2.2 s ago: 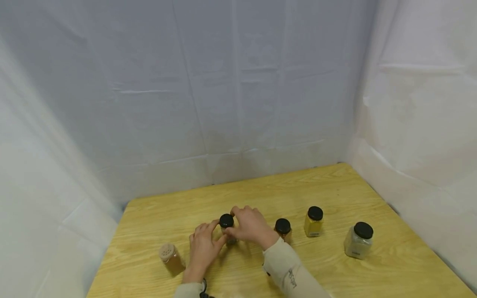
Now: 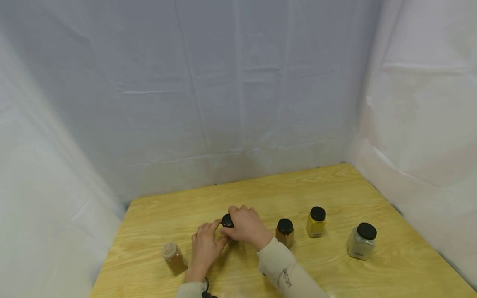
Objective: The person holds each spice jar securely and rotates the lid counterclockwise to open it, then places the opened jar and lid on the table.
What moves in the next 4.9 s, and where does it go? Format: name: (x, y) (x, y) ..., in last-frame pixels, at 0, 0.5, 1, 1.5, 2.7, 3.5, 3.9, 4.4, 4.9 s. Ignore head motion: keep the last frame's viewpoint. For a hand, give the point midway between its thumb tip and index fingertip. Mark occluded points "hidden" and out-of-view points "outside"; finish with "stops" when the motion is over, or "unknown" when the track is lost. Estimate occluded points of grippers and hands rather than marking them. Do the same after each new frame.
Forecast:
small black jar lid with white liner: (228, 220) (229, 219) (231, 221) (233, 221) (235, 240) (241, 259) (242, 266) (242, 270) (242, 271)
right hand: (220, 221) (220, 218) (221, 219) (223, 220) (227, 238) (233, 257) (235, 263) (235, 266) (234, 248)

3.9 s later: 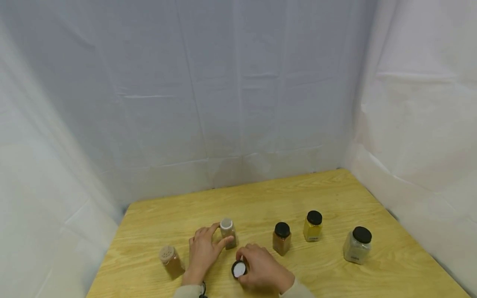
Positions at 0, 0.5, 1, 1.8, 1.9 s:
left hand: (221, 227) (221, 227) (221, 221) (249, 218) (254, 219)
right hand: (232, 266) (232, 270) (231, 251) (257, 219) (261, 216)

